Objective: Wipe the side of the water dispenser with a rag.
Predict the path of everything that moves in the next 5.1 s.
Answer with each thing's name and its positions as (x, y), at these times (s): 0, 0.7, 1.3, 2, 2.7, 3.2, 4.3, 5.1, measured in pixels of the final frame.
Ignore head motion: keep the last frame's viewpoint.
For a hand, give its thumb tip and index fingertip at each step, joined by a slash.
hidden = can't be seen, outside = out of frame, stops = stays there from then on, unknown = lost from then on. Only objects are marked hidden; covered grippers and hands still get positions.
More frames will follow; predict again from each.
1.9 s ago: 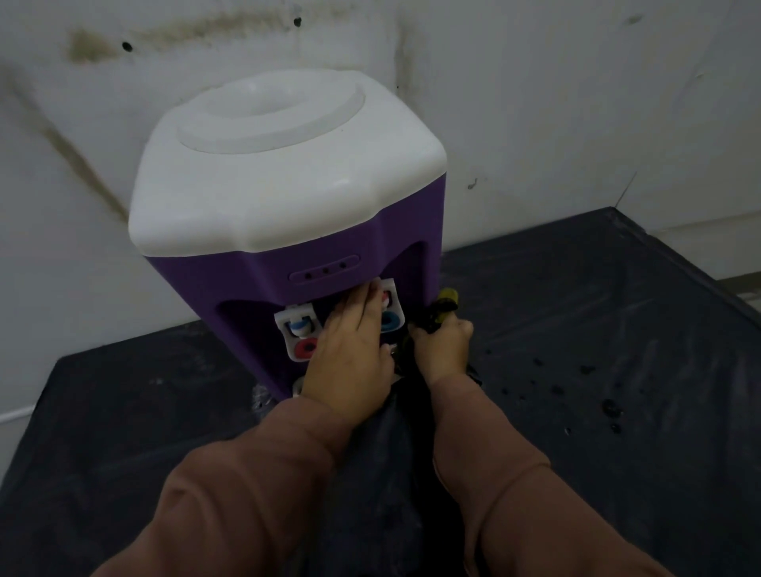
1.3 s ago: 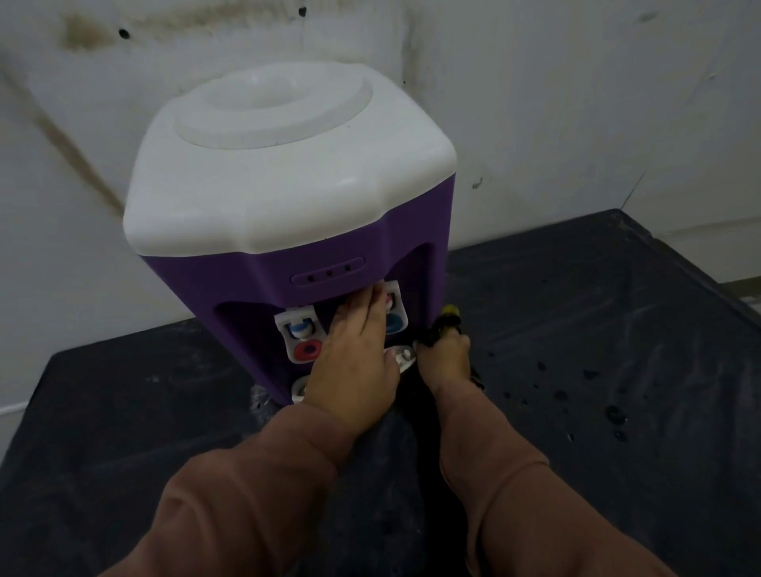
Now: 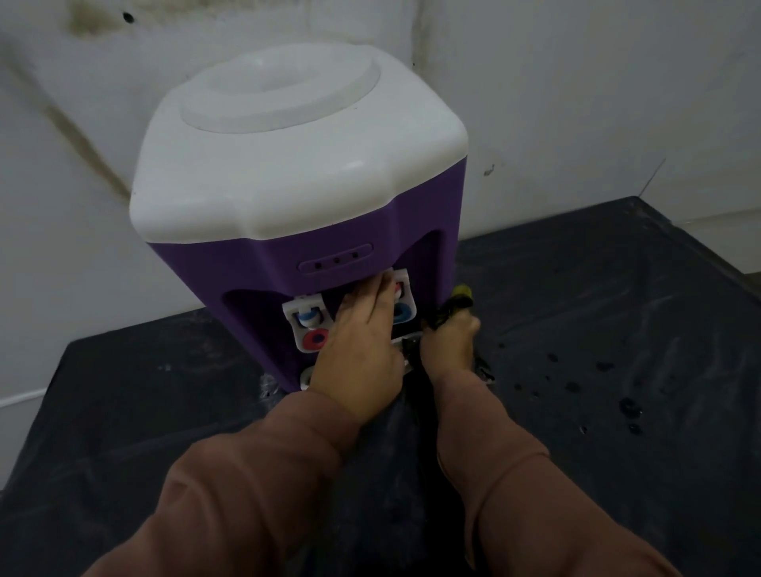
yellow and black rag: (453, 305) (408, 272) (406, 277) (309, 315) (364, 292) (272, 306) (291, 349) (303, 366)
left hand: (391, 341)/(388, 265) (342, 349)/(339, 283) (274, 345)/(202, 293) (267, 352)/(200, 297) (245, 364)/(206, 294) (229, 372)/(205, 300) (232, 376)/(208, 306) (266, 399)/(255, 334)
right hand: (431, 320)/(448, 310) (388, 269)/(401, 256) (403, 271)/(404, 254) (327, 312)/(324, 290) (363, 296)/(370, 276) (253, 337)/(254, 339) (270, 378)/(270, 373) (299, 382)/(296, 376)

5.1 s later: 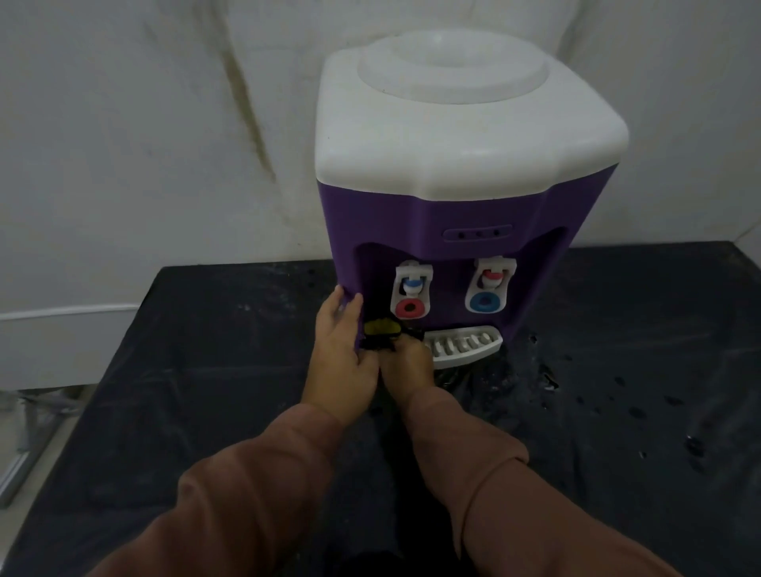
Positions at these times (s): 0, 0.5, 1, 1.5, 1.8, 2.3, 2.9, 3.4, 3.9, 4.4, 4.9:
yellow and black rag: (383, 332) (448, 288) (461, 281) (477, 279) (454, 301) (452, 301) (449, 290) (484, 326) (524, 261) (453, 336) (449, 336)
left hand: (360, 351)/(361, 290) (401, 340)/(402, 285) (400, 341)/(406, 285) (404, 339)/(404, 283) (400, 342)/(405, 285) (399, 342)/(402, 286) (400, 343)/(405, 285) (404, 343)/(405, 285) (405, 342)/(403, 284) (404, 342)/(411, 281) (384, 352)/(378, 301)
right hand: (378, 345)/(374, 340) (444, 296)/(453, 284) (439, 301)/(436, 282) (439, 284)/(447, 252) (439, 320)/(437, 295) (441, 325)/(435, 296) (435, 317)/(437, 290) (486, 323)/(486, 294) (518, 291)/(518, 261) (454, 330)/(449, 308) (464, 324)/(463, 304)

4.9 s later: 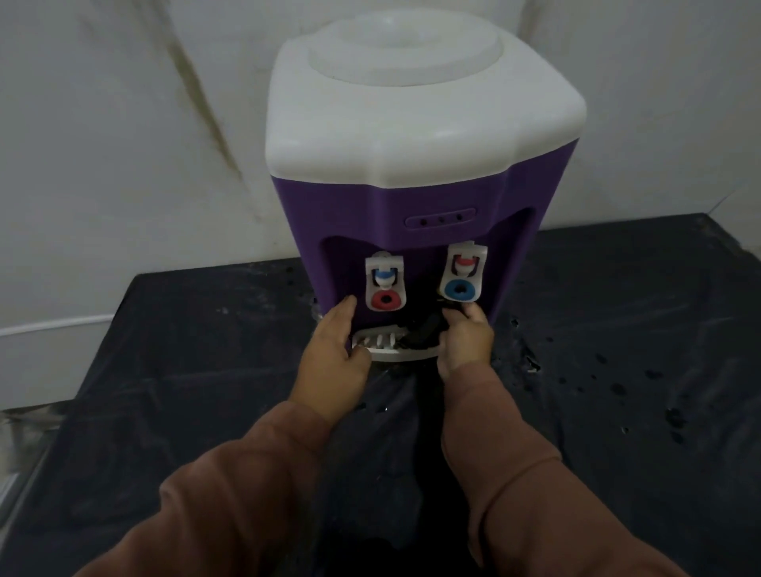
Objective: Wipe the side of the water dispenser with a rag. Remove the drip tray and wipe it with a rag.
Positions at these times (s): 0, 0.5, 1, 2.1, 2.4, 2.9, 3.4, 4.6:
yellow and black rag: (428, 326) (367, 323) (414, 323) (450, 348) (465, 375) (461, 419) (401, 416) (410, 427)
white slotted drip tray: (402, 344) (402, 344) (402, 344) (415, 339) (401, 378) (378, 438) (367, 443) (368, 435)
left hand: (360, 346)/(352, 295) (343, 363)/(332, 316) (354, 371)/(363, 356) (370, 342)/(373, 340) (352, 388)/(353, 388) (324, 439)/(329, 432) (329, 432)/(334, 427) (341, 415)/(343, 409)
right hand: (443, 313)/(440, 292) (374, 330)/(365, 318) (401, 325)/(412, 310) (455, 346)/(452, 341) (478, 350)/(467, 338) (430, 353)/(438, 348) (386, 409)/(391, 389) (376, 404)/(375, 381)

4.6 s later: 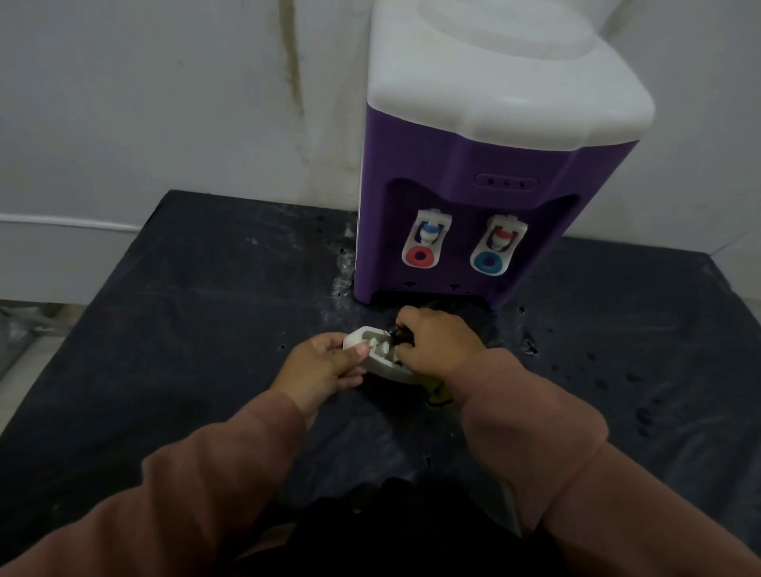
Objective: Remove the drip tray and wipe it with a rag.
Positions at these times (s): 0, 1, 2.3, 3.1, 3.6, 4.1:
yellow and black rag: (422, 369) (423, 369) (434, 373) (428, 374) (450, 381) (454, 385)
right hand: (396, 343)/(397, 325) (390, 332)/(394, 328) (408, 341)/(404, 334) (411, 345)/(409, 339) (433, 349)/(432, 342) (434, 349)/(434, 348)

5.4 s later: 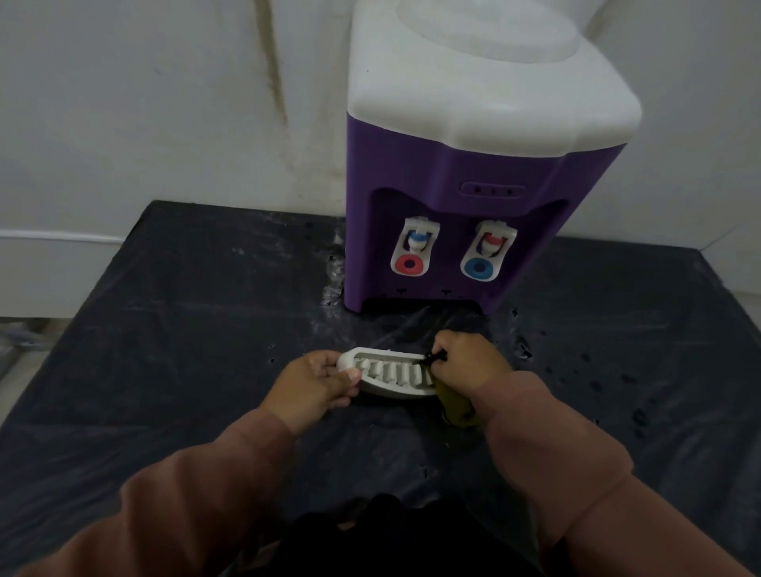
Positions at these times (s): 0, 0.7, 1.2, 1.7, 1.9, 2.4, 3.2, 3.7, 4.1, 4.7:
yellow and black rag: (453, 396) (451, 399) (450, 396) (435, 394) (459, 398) (430, 395) (447, 397) (467, 400) (463, 401) (475, 404)
left hand: (358, 369)/(357, 363) (360, 368)/(360, 361) (362, 366)/(362, 359) (358, 360)/(359, 356) (358, 360)/(359, 356) (356, 360)/(357, 354) (349, 357)/(351, 351) (353, 358)/(355, 350) (359, 358)/(362, 349) (358, 359)/(366, 350)
right hand: (434, 359)/(430, 353) (434, 362)/(429, 356) (429, 355)/(423, 352) (418, 358)/(412, 353) (441, 357)/(435, 350) (416, 359)/(409, 354) (432, 359)/(426, 356) (449, 359)/(444, 355) (446, 359)/(442, 357) (453, 369)/(451, 363)

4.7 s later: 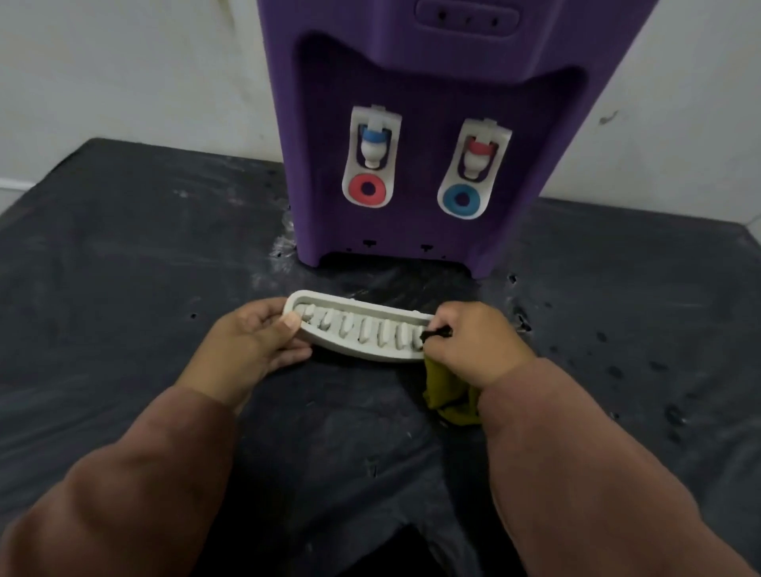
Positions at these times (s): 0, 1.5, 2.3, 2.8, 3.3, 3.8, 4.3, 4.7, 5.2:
left hand: (296, 314)/(308, 304) (310, 322)/(329, 306) (311, 322)/(322, 285) (318, 328)/(327, 290) (315, 326)/(326, 291) (312, 325)/(323, 291) (312, 321)/(321, 288) (315, 326)/(324, 293) (316, 325)/(325, 294)
right hand: (423, 335)/(422, 330) (442, 327)/(446, 322) (440, 334)/(450, 339) (454, 329)/(465, 336) (437, 333)/(444, 327) (470, 320)/(467, 310) (454, 326)/(454, 320) (458, 321)/(464, 324) (443, 329)/(440, 324)

